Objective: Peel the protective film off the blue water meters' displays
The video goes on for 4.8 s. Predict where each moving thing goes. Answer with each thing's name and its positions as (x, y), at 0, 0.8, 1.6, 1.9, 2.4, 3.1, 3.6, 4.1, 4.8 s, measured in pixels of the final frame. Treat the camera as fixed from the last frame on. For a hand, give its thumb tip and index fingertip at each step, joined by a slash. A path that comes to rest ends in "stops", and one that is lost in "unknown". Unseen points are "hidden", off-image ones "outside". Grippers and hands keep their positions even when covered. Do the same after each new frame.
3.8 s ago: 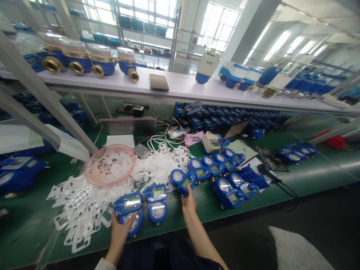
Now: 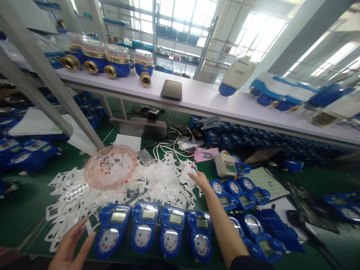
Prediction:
bunch of white faceplate stickers: hidden (132, 186) (118, 214) (115, 238) (88, 251) (68, 265) (77, 245) (82, 229) (93, 223)
left hand: (97, 232)/(89, 219) (135, 191)/(138, 181) (124, 214)/(128, 203) (115, 232)/(126, 227) (94, 256)/(109, 243) (75, 253)/(84, 265) (82, 238)/(95, 241) (88, 216)/(96, 215) (93, 227)/(100, 214)
right hand: (187, 174)/(189, 174) (162, 182)/(168, 171) (144, 197)/(143, 191) (126, 226)/(128, 222) (98, 246)/(103, 247) (71, 266)/(76, 256) (87, 244)/(87, 241) (88, 229)/(88, 227) (113, 212)/(113, 219)

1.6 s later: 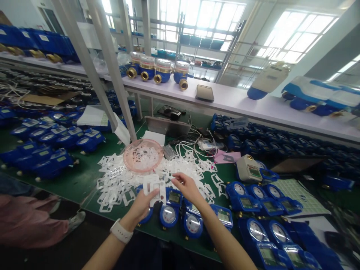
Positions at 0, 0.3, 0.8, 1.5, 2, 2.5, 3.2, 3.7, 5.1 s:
bunch of white faceplate stickers: (154, 188) (155, 203) (138, 207) (124, 214) (128, 203) (128, 195) (134, 194) (133, 183) (137, 188)
left hand: (160, 188)/(160, 183) (156, 198)/(162, 199) (142, 211)/(150, 207) (127, 208)/(133, 218) (132, 199)/(139, 204) (131, 187)/(136, 188) (133, 197)/(139, 188) (137, 183)/(139, 178) (143, 194)/(143, 185)
right hand: (174, 179)/(172, 176) (164, 196)/(163, 196) (145, 204)/(147, 208) (127, 214)/(128, 211) (135, 203)/(134, 202) (134, 194)/(133, 194) (150, 187)/(149, 193) (155, 195)/(156, 201) (155, 193)/(156, 200)

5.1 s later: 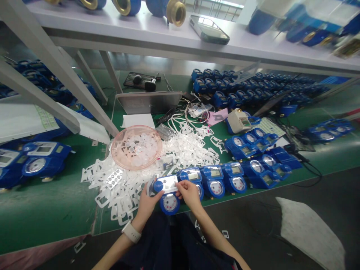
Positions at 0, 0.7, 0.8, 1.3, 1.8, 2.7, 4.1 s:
blue water meter: (168, 195) (169, 195) (169, 195) (168, 200) (166, 204) hidden (163, 202)
bunch of white faceplate stickers: (151, 186) (152, 187) (152, 187) (152, 188) (143, 191) (172, 194) (185, 194)
white faceplate sticker: (166, 184) (167, 184) (167, 184) (167, 188) (164, 191) hidden (165, 195)
left hand: (162, 190)/(155, 179) (163, 190)/(156, 180) (162, 190)/(155, 180) (163, 189)/(157, 181) (142, 186)/(146, 182) (174, 190)/(180, 190) (183, 186)/(187, 183)
right hand: (175, 182)/(177, 187) (175, 183)/(177, 188) (176, 185)/(181, 186) (168, 177)/(171, 175) (155, 172)/(157, 171) (185, 187)/(184, 186) (204, 196)/(201, 195)

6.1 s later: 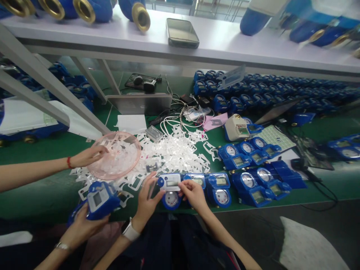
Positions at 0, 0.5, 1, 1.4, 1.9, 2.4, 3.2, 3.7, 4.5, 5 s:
blue water meter: (170, 191) (170, 191) (170, 191) (170, 191) (170, 190) (170, 192) (140, 191) (78, 210) stops
bunch of white faceplate stickers: (152, 188) (152, 180) (153, 181) (154, 182) (155, 182) (155, 183) (118, 185) (179, 206) (212, 226) (201, 208)
white faceplate sticker: (169, 182) (170, 181) (169, 181) (169, 181) (170, 181) (170, 182) (139, 181) (144, 183) stops
left hand: (159, 186)/(155, 177) (162, 181)/(159, 176) (164, 184)/(158, 177) (166, 184)/(159, 176) (166, 185)/(159, 176) (167, 186)/(160, 178) (127, 183)/(126, 178) (183, 205)/(183, 196) (207, 220)/(213, 222) (198, 204)/(202, 201)
right hand: (178, 184)/(179, 188) (179, 182)/(180, 186) (178, 181)/(179, 186) (178, 181)/(179, 186) (178, 182)/(181, 178) (168, 175)/(173, 174) (186, 176)/(184, 170) (188, 200)/(188, 200) (219, 226)/(210, 220) (217, 214)/(208, 208)

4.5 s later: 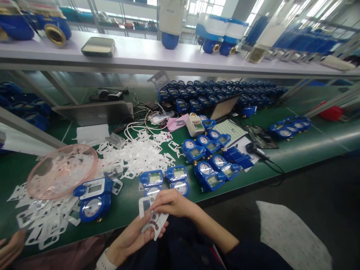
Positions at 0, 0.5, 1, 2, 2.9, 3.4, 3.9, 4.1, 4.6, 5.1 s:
blue water meter: (152, 184) (152, 184) (152, 184) (152, 184) (147, 182) (146, 178) (143, 179) (141, 180) (114, 192) (57, 202)
blue water meter: (178, 181) (178, 181) (178, 181) (178, 181) (178, 181) (178, 181) (178, 181) (178, 181) (176, 183) (165, 187)
bunch of white faceplate stickers: (153, 215) (142, 200) (115, 181) (125, 177) (134, 181) (136, 182) (137, 183) (138, 182) (104, 196) (45, 231)
white faceplate sticker: hidden hidden hidden (150, 175) (150, 177) (151, 177) (152, 178) (152, 178) (123, 184) hidden
left hand: (150, 211)/(160, 212) (144, 197)/(149, 195) (118, 178)/(124, 175) (132, 175)/(134, 173) (146, 181)/(142, 175) (149, 182)/(143, 175) (149, 183)/(143, 180) (150, 183)/(143, 181) (120, 191)/(117, 187) (52, 220)/(62, 210)
right hand: (154, 212)/(150, 209) (151, 200)/(145, 197) (162, 166)/(160, 164) (160, 176)/(162, 181) (158, 177)/(162, 182) (160, 178)/(161, 182) (160, 181)/(159, 172) (155, 174)/(158, 172) (163, 174)/(164, 160) (164, 190)/(160, 170)

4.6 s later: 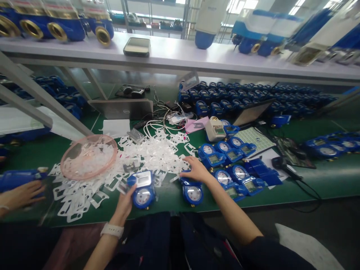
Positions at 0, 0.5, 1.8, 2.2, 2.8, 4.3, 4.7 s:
blue water meter: (142, 189) (101, 191) stops
blue water meter: (192, 187) (180, 189) (163, 185) stops
bunch of white faceplate stickers: (123, 187) (75, 208) (159, 198) (163, 205) (158, 198) (145, 181) (148, 182)
white faceplate sticker: (141, 178) hidden hidden (94, 192) (94, 192) hidden hidden
left hand: (137, 184)/(134, 181) (81, 200)/(88, 192) (113, 175)/(120, 182) (145, 193)/(148, 191) (161, 195)/(163, 191) (152, 178)/(152, 175) (157, 182)/(153, 176)
right hand: (179, 176)/(181, 161) (178, 191)/(176, 171) (166, 194)/(162, 187) (166, 200)/(161, 198) (167, 197)/(161, 194) (171, 178)/(174, 183) (170, 178)/(173, 182)

